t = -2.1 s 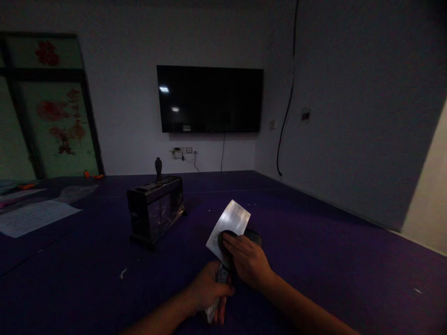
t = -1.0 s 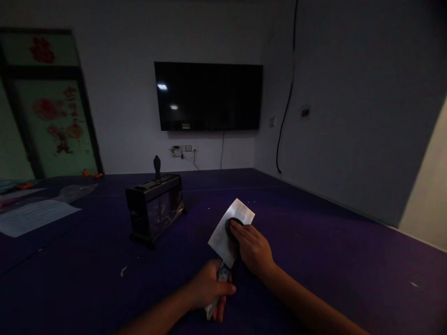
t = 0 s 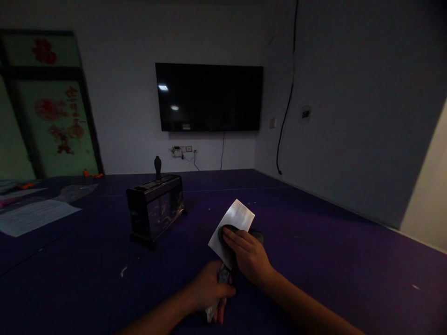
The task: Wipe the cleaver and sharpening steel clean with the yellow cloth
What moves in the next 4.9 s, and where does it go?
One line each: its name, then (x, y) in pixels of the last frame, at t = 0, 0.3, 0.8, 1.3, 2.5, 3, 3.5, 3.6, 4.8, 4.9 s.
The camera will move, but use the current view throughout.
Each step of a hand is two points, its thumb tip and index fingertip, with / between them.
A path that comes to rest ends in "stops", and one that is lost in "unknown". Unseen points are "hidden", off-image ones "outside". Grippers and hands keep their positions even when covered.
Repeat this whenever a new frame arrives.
yellow and gray cloth: (240, 245) (239, 249) (238, 252) (238, 248) (237, 246) (237, 248) (238, 254) (238, 251) (238, 254) (238, 255)
left hand: (237, 295)/(230, 281) (238, 292)/(234, 287) (237, 290)/(235, 284) (236, 294)/(231, 284) (235, 296)/(233, 282) (237, 296)/(233, 288) (236, 296)/(233, 293) (237, 298)/(235, 287) (235, 294)/(231, 296) (235, 293)/(231, 293)
right hand: (235, 247)/(221, 238) (229, 258)/(214, 251) (227, 264)/(212, 257) (234, 250)/(218, 243) (233, 246)/(219, 235) (232, 251)/(216, 243) (226, 262)/(211, 255) (231, 253)/(215, 245) (226, 265)/(212, 260) (226, 265)/(212, 260)

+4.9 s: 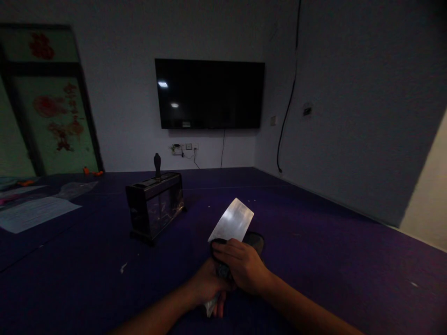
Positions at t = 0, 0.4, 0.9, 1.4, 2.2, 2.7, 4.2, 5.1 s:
steel cleaver with patterned handle: (226, 239) (224, 238) (229, 241) (231, 245) (230, 244) (233, 246) (233, 248) (227, 244)
yellow and gray cloth: (238, 252) (238, 253) (240, 249) (241, 235) (238, 240) (242, 237) (253, 234) (251, 235)
left hand: (235, 290)/(231, 290) (234, 284)/(233, 282) (235, 293)/(233, 288) (237, 297)/(232, 281) (236, 294)/(232, 280) (239, 298)/(232, 283) (242, 301)/(233, 284) (238, 292)/(230, 278)
right hand: (226, 262)/(212, 257) (225, 263)/(212, 258) (231, 252)/(216, 246) (243, 233)/(229, 223) (240, 241)/(225, 229) (244, 233)/(230, 222) (256, 223)/(244, 211) (254, 227)/(244, 214)

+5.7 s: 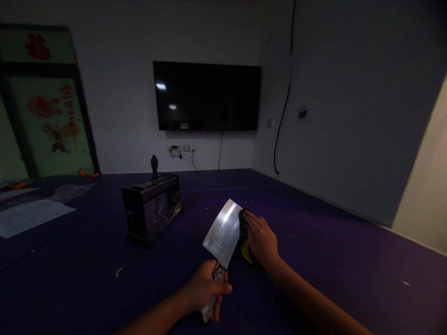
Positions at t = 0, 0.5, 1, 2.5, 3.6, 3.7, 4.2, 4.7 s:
yellow and gray cloth: (248, 237) (247, 237) (244, 234) (242, 235) (239, 236) stops
left hand: (232, 291)/(226, 278) (233, 294)/(227, 282) (236, 301)/(228, 284) (233, 291)/(226, 279) (232, 301)/(229, 285) (231, 299)/(228, 284) (235, 292)/(227, 281) (233, 289)/(226, 279)
right hand: (252, 228)/(241, 216) (251, 229)/(241, 218) (247, 229)/(235, 216) (245, 234)/(233, 219) (242, 235)/(229, 222) (241, 236)/(228, 222) (239, 238)/(226, 224) (238, 238)/(225, 226)

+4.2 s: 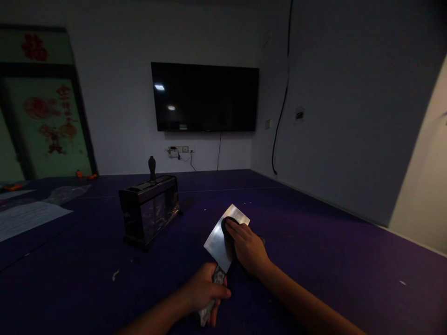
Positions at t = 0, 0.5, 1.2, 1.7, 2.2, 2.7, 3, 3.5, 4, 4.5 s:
left hand: (232, 294)/(225, 283) (230, 291)/(224, 281) (229, 287)/(223, 277) (231, 293)/(223, 282) (230, 296)/(224, 284) (228, 294)/(224, 282) (229, 293)/(224, 280) (230, 285)/(223, 277) (229, 285)/(223, 276) (230, 295)/(224, 284)
right hand: (236, 239)/(223, 226) (236, 239)/(223, 227) (236, 242)/(223, 229) (235, 245)/(222, 232) (232, 242)/(218, 232) (232, 243)/(217, 234) (231, 245)/(215, 235) (230, 247)/(215, 236) (231, 247)/(216, 239) (228, 251)/(214, 241)

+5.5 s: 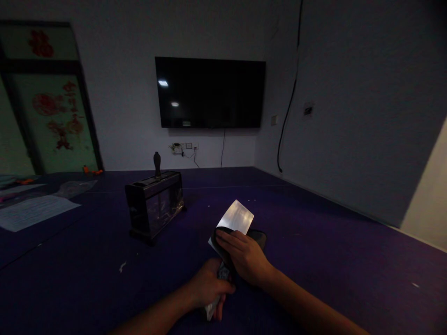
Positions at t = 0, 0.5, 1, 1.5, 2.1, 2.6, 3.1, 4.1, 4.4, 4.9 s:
steel cleaver with patterned handle: (226, 242) (223, 239) (213, 236) (220, 238) (227, 240) (223, 237) (220, 235) (211, 236) stops
left hand: (233, 291)/(229, 280) (235, 286)/(231, 277) (229, 268)/(223, 265) (233, 284)/(226, 286) (233, 291)/(231, 285) (235, 286)/(229, 283) (234, 281)/(229, 284) (228, 268)/(222, 263) stops
right hand: (231, 252)/(215, 242) (230, 253)/(214, 244) (230, 254)/(215, 248) (228, 259)/(213, 251) (228, 258)/(211, 249) (227, 258)/(211, 249) (225, 260)/(211, 249) (229, 256)/(215, 249) (232, 252)/(216, 245) (230, 257)/(215, 250)

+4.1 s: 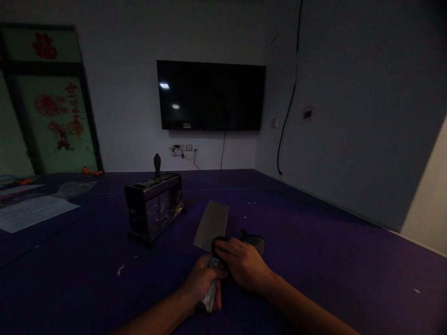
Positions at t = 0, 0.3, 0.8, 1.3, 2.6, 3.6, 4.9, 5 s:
steel cleaver with patterned handle: (211, 239) (211, 238) (212, 239) (214, 238) (225, 238) (228, 236) (218, 237) (218, 237)
yellow and gray cloth: (240, 251) (241, 250) (241, 251) (240, 243) hidden (250, 264) (258, 249) (256, 248)
left hand: (228, 271)/(222, 266) (227, 270)/(221, 265) (227, 270)/(221, 266) (217, 264)/(224, 266) (222, 264)/(213, 255) (229, 262)/(233, 271) (224, 255)/(220, 274) (224, 255)/(220, 274)
right hand: (228, 259)/(214, 252) (231, 255)/(215, 248) (230, 260)/(214, 253) (238, 245)/(225, 233) unknown

